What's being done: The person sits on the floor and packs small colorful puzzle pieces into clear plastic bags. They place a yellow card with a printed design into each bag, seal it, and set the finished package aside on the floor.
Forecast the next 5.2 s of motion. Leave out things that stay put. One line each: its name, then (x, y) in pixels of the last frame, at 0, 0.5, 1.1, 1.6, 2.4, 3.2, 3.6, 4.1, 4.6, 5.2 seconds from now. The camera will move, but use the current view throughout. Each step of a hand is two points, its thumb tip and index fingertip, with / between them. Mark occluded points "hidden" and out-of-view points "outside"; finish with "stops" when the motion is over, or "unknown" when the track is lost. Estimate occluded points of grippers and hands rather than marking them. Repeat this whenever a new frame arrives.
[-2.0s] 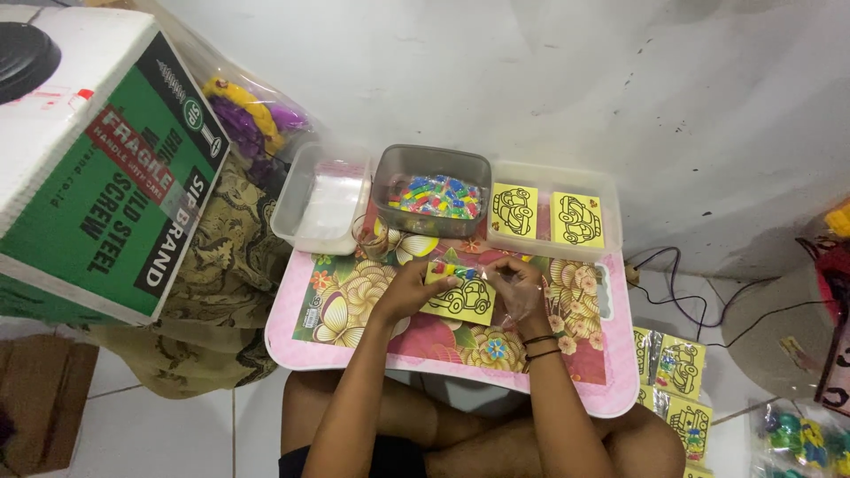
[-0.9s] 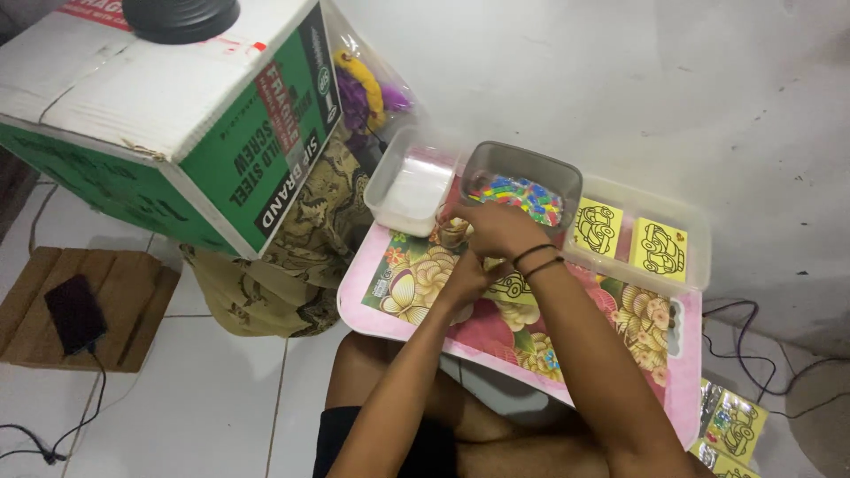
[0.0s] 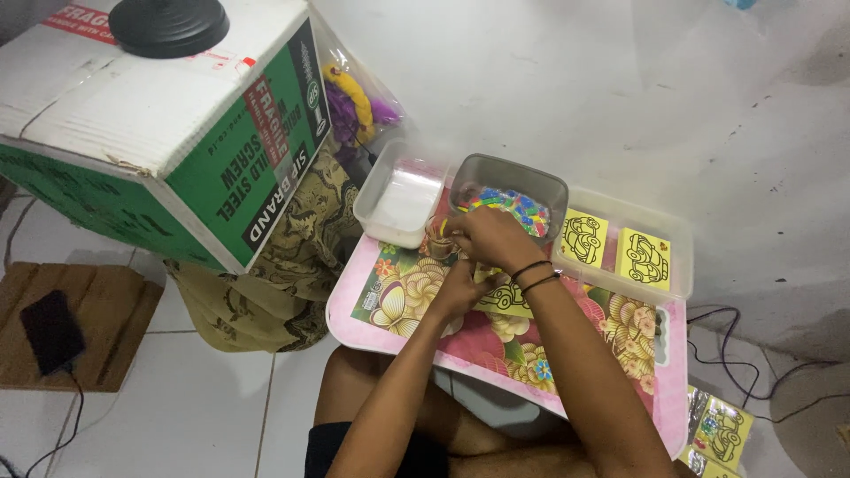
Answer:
clear plastic bag: hidden (583, 272) (565, 296) (574, 298) (568, 291) (570, 300) (566, 300) (580, 300) (555, 290) (552, 286)
thin wooden stick: (445, 230) (601, 241) (594, 294) (610, 308) (600, 305) (605, 300) (599, 301) (607, 296) (577, 284) (562, 278)
left hand: (505, 275)/(505, 268) (508, 276)/(498, 278) (520, 274)/(510, 275) (517, 270)/(507, 272) (516, 268)/(508, 270) (518, 272)/(512, 272) (519, 271)/(511, 272) (522, 271)/(513, 274) (515, 269)/(505, 273) (511, 269)/(501, 274)
right hand: (457, 237)/(451, 237) (598, 248)/(600, 252) (582, 296)/(587, 299) (603, 295)/(603, 306) (590, 301)/(622, 282) (602, 298)/(604, 294) (590, 301)/(593, 296) (618, 295)/(633, 293) (564, 280)/(571, 281) (568, 283)/(543, 277)

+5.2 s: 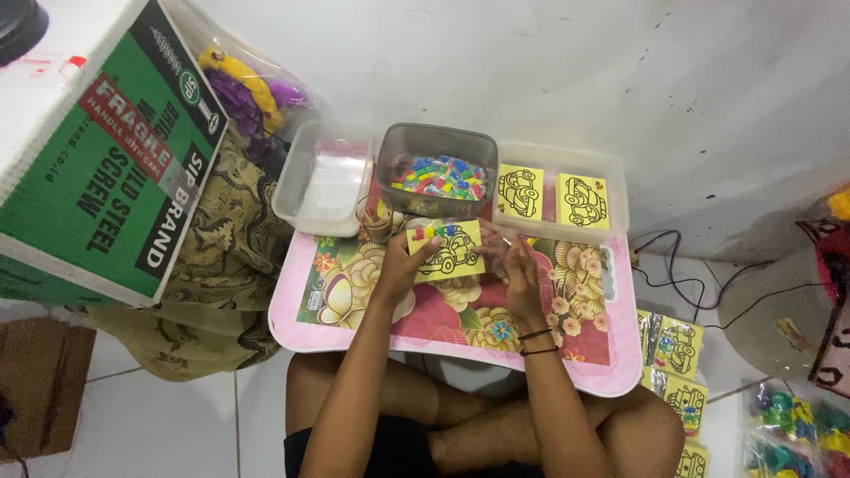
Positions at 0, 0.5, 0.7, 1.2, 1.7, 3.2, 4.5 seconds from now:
yellow car card with colorful pieces: (446, 251) (447, 251) (447, 251) (478, 260) (472, 254) (457, 245) (467, 258)
clear plastic bag: (494, 247) (492, 249) (488, 251) (482, 258) (472, 251) (457, 241) (467, 254)
left hand: (448, 238)/(439, 246) (448, 238)/(441, 244) (449, 239)/(441, 245) (446, 243)/(451, 258) (451, 253)/(446, 247) (474, 253)/(440, 218) (453, 252)/(454, 242)
right hand: (508, 241)/(485, 240) (509, 260)/(473, 263) (476, 266)/(467, 247) (522, 241)/(553, 227) (504, 255)/(528, 221) (472, 273)/(492, 222) (491, 262)/(515, 218)

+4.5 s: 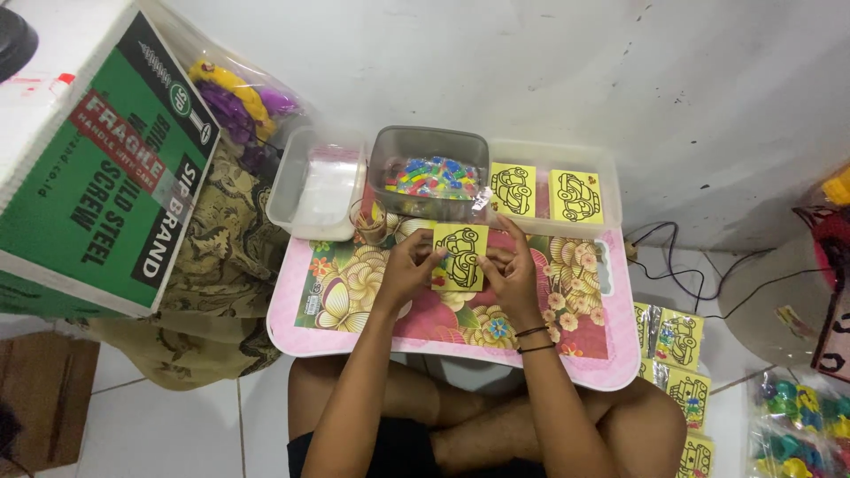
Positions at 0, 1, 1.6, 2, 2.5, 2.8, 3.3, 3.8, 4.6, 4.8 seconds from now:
yellow car card with colorful pieces: (460, 256) (460, 271) (460, 274) (470, 269) (485, 261) (568, 280) (788, 383) (776, 460) outside outside
clear plastic bag: (460, 252) (460, 267) (460, 273) (470, 269) (485, 261) (568, 280) (788, 383) (776, 460) outside outside
left hand: (445, 251)/(446, 240) (434, 243)/(432, 218) (434, 236)/(439, 239) (441, 245)/(445, 243) (437, 242)/(442, 241) (433, 247)/(436, 242) (444, 249)/(446, 246) (448, 249)/(448, 248) (451, 257)/(451, 257) (453, 258)/(452, 257)
right hand: (483, 259)/(505, 215) (479, 259)/(494, 219) (480, 258)/(490, 246) (487, 250)/(493, 240) (506, 244)/(522, 235) (584, 265)/(597, 259) (815, 387)/(847, 395) (813, 465)/(827, 465) outside outside

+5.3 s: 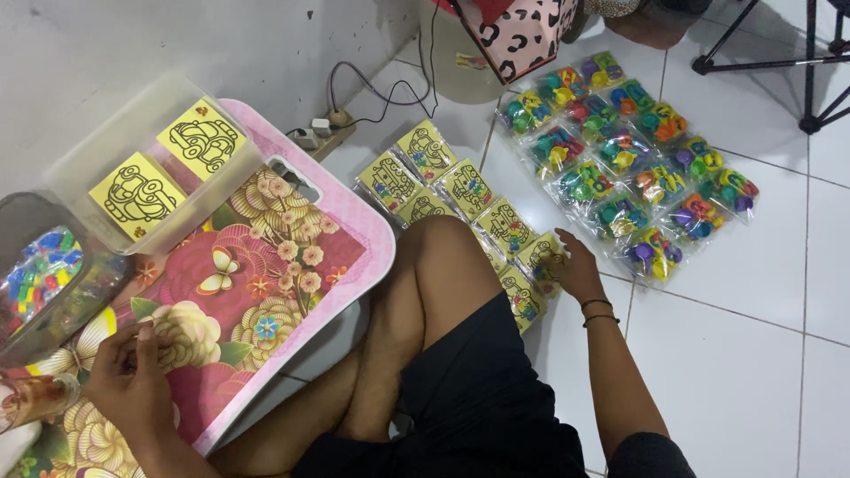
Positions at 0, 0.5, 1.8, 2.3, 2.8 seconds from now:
yellow car card with colorful pieces: (541, 262) (540, 262) (529, 303) hidden hidden
clear plastic bag: (541, 262) (540, 262) (529, 303) hidden hidden
left hand: (144, 331)/(145, 328) (142, 333)/(144, 327) (134, 341)/(139, 330) (121, 355)/(112, 337) outside
right hand: (546, 259)/(556, 230) (544, 261)/(551, 229) (158, 314)/(172, 297) (160, 292)/(193, 282) (167, 282)/(202, 274)

